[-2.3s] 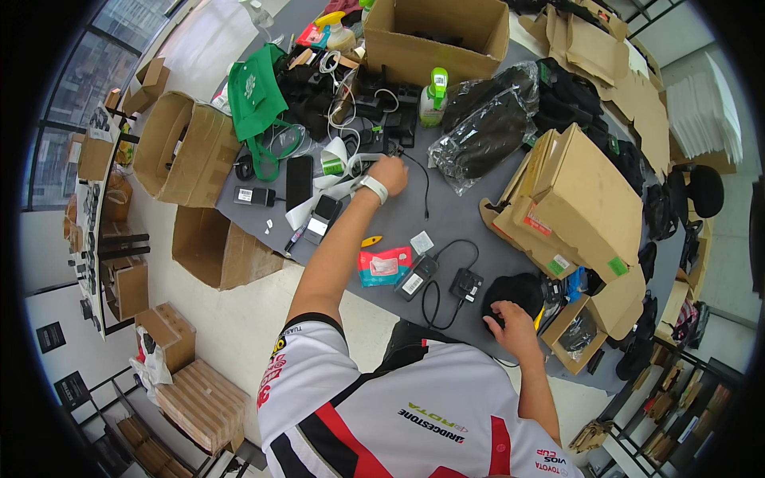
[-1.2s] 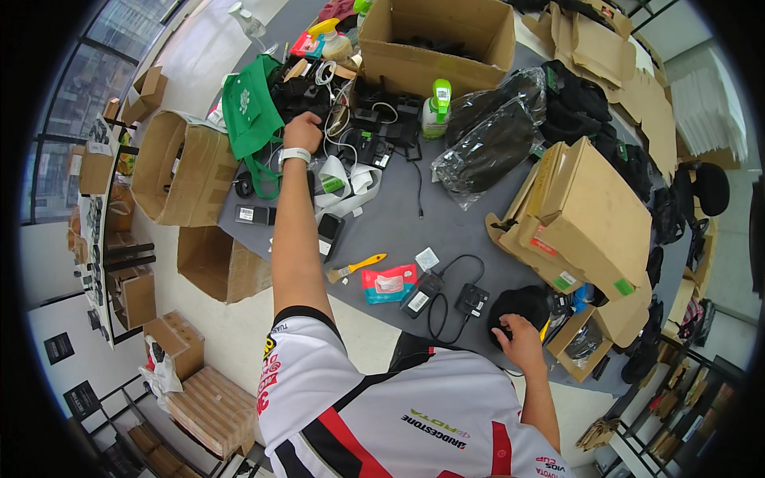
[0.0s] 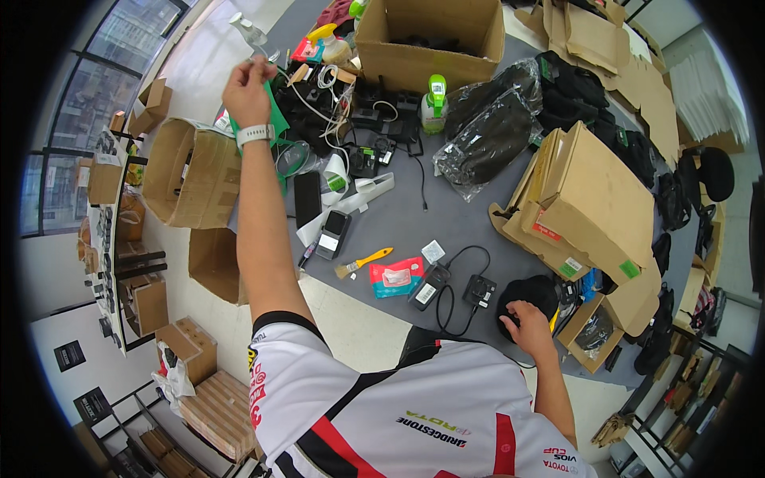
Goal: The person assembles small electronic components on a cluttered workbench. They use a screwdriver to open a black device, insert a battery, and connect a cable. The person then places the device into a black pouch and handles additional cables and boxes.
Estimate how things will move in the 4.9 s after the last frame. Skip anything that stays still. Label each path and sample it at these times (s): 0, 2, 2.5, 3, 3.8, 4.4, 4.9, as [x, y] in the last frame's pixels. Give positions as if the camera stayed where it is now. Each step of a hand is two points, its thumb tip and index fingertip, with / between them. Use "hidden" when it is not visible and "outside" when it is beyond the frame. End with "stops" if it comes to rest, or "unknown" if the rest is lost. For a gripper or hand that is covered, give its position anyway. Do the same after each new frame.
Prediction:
white cable: [318, 110] [357, 205] [242, 159] [290, 156] [236, 292] [309, 283] [327, 257]
right hand: [503, 320]/[511, 309] [314, 310]/[292, 293] [375, 228]/[376, 252] [421, 234]/[414, 251] [412, 260]/[389, 258] [355, 270]/[356, 249] [379, 265]/[389, 267]

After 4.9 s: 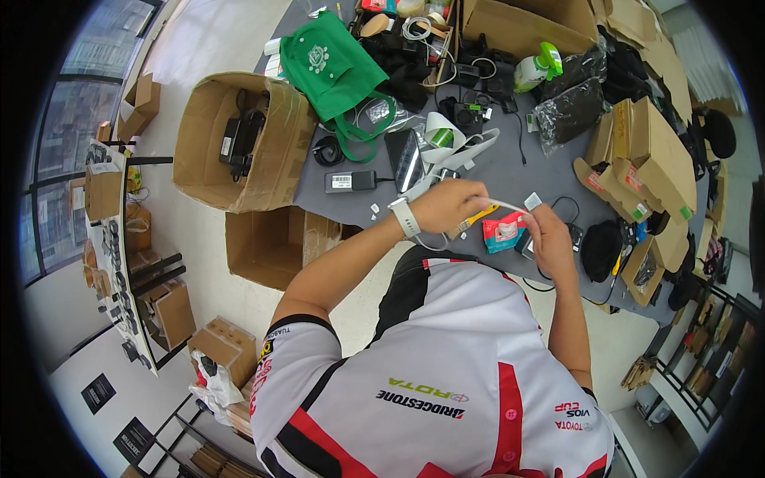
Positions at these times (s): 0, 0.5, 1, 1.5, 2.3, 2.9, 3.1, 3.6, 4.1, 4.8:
white cable: [466, 217] [463, 196] [485, 189] [485, 193] [485, 194] [495, 178] [521, 171] [498, 64] [431, 21] [397, 56]
green tote bag: [329, 67] [329, 67] [312, 40] [318, 56] stops
left hand: [486, 203]/[481, 207] [412, 147]/[414, 149] [328, 60]/[307, 48] [361, 109]/[360, 106] [370, 104]/[365, 103] [477, 166]/[486, 124] [512, 180]/[514, 171] [466, 75]/[471, 86] outside/[412, 0] [391, 31]/[358, 16]
right hand: [525, 218]/[530, 219] [541, 219]/[539, 226] [544, 222]/[545, 231] [540, 225]/[543, 232] [538, 224]/[539, 228] [539, 201]/[542, 213] [573, 180]/[563, 197] [528, 181]/[529, 172] [522, 212]/[528, 205] [564, 269]/[568, 271]

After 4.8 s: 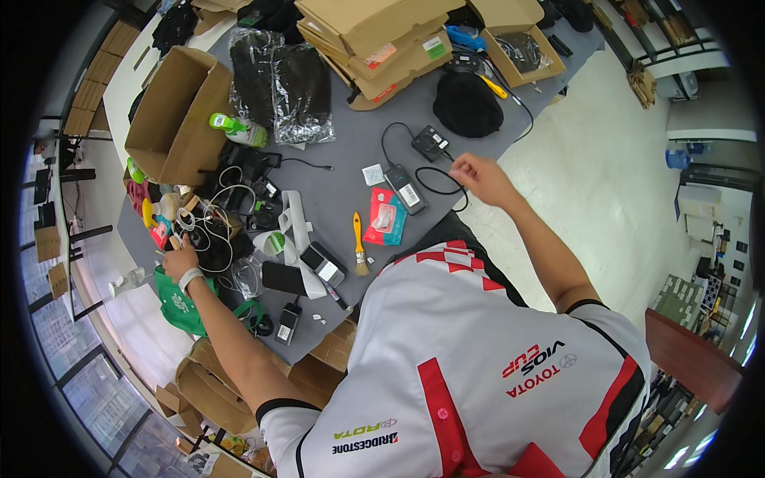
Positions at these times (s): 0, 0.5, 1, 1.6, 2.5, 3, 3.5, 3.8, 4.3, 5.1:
black cap with attached device: [467, 103] [467, 103] [456, 106] [495, 137] [500, 148] [495, 146] [498, 149] [497, 154] stops
left hand: [185, 233]/[167, 252] [368, 206]/[356, 206] [403, 203]/[387, 201] [452, 127]/[430, 113] [470, 142]/[450, 127] [468, 150]/[445, 137] [475, 151]/[456, 138] [475, 151]/[459, 139] [465, 153]/[449, 143] [460, 159]/[441, 150]
right hand: [451, 176]/[458, 169] [432, 164]/[437, 135] [466, 97]/[478, 80] [497, 123]/[484, 114] [503, 139]/[485, 132] [496, 124]/[476, 110] [472, 130]/[458, 128] [476, 132]/[463, 131] [472, 131]/[456, 131] [475, 124]/[456, 124]

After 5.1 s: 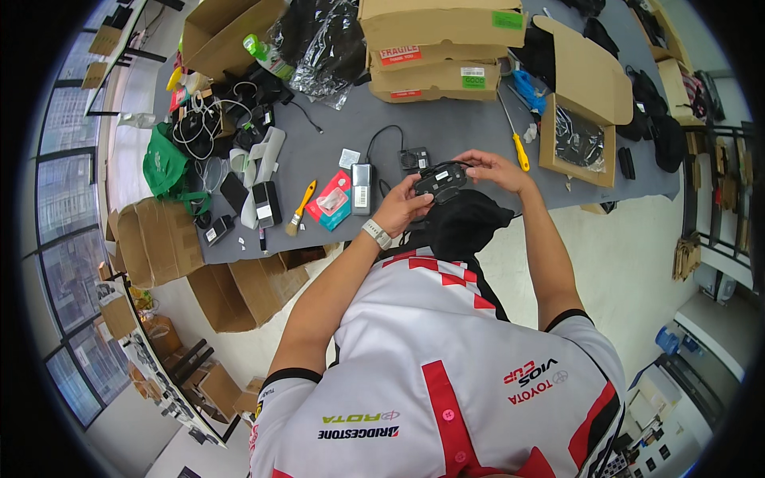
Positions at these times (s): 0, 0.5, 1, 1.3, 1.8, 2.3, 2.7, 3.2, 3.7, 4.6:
black cap with attached device: [463, 214] [462, 216] [463, 221] [464, 221] [464, 218] [464, 212] [465, 174] [466, 191] [461, 199] [458, 206]
left hand: [430, 196]/[426, 176] [431, 199]/[428, 178] [435, 204]/[431, 182] [437, 204]/[432, 181] [435, 200]/[431, 177] [450, 184]/[439, 160] [468, 250]/[466, 239] [448, 159]/[440, 140] [442, 160]/[438, 149] [443, 181]/[437, 167]
right hand: [467, 173]/[453, 163] [462, 178]/[452, 169] [460, 180]/[449, 171] [458, 181]/[448, 171] [456, 177]/[447, 167] [465, 168]/[459, 162] [493, 136]/[491, 127] [481, 153]/[477, 140] [466, 162]/[464, 152] [453, 171]/[450, 163]

